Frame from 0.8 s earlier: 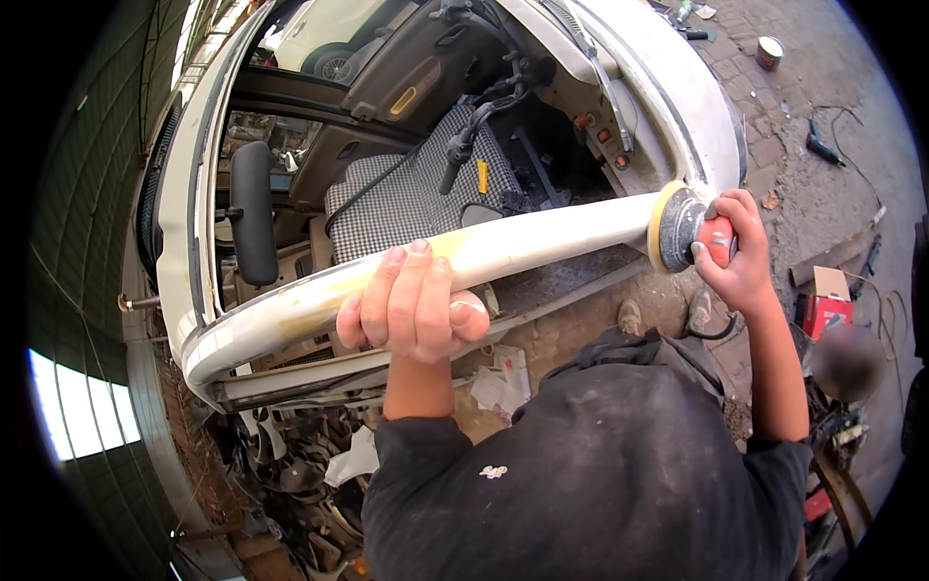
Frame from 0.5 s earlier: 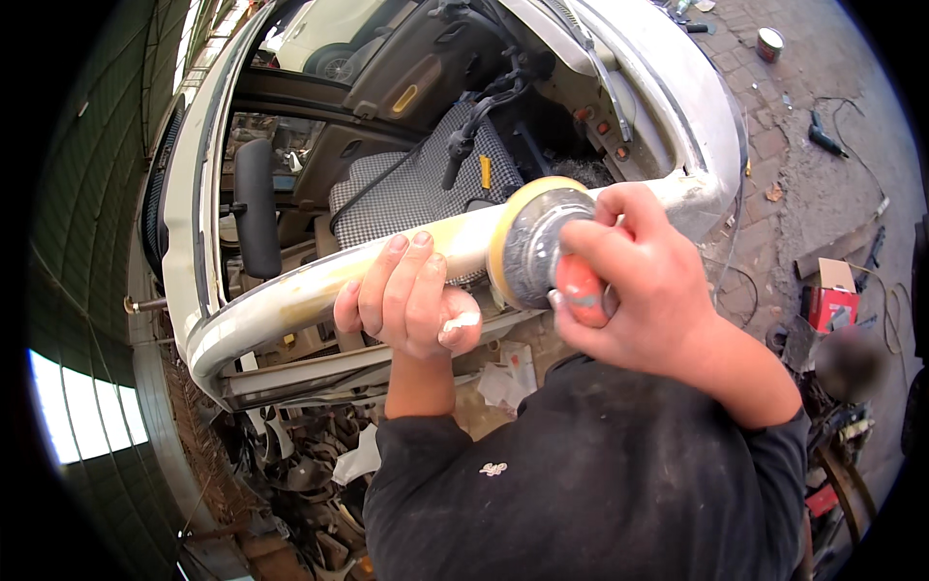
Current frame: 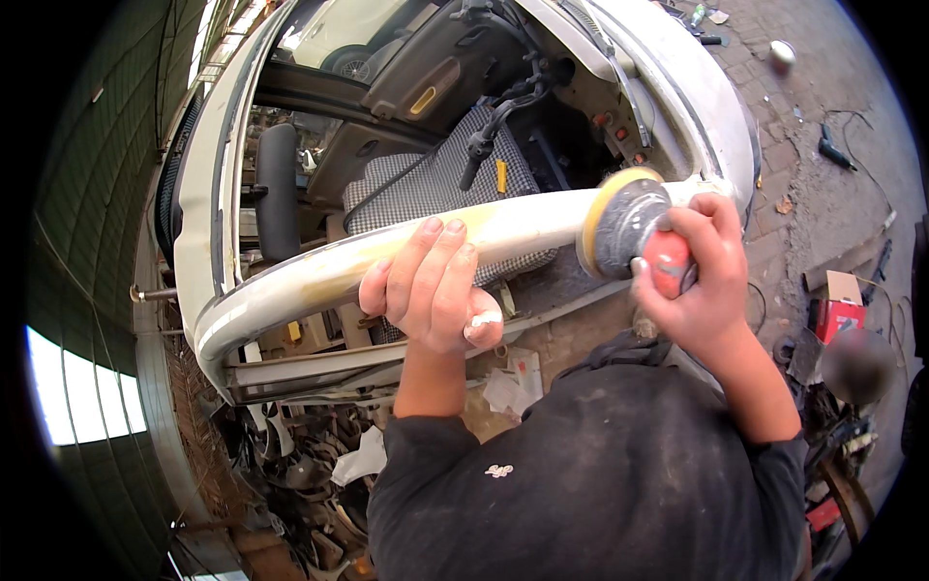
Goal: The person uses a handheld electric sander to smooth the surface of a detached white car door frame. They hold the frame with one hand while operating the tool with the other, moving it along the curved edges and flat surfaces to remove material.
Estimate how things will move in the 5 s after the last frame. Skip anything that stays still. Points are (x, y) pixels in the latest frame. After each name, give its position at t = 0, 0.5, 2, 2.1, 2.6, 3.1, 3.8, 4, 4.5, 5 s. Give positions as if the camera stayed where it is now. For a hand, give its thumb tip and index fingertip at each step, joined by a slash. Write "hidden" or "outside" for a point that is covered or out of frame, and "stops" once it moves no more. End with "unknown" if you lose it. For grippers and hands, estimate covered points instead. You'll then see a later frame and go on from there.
orange and gray orbital sander with yellow pad: (637, 232) (718, 263) (783, 282) (786, 279) (749, 271) (618, 242) (615, 263) (677, 245) (690, 236) (666, 243)
left hand: (465, 321)/(466, 251) (543, 241)/(502, 192) (508, 236)/(459, 198) (504, 236)/(446, 203) (586, 284)/(588, 271) (257, 277)/(253, 260) (244, 298)/(238, 259) stops
right hand: (648, 266)/(667, 220) (719, 283)/(751, 255) (782, 316)/(812, 264) (784, 312)/(816, 266) (746, 304)/(781, 264) (618, 276)/(666, 234) (602, 291)/(648, 276) (665, 274)/(709, 253) (682, 259)/(719, 239) (660, 264)/(701, 243)

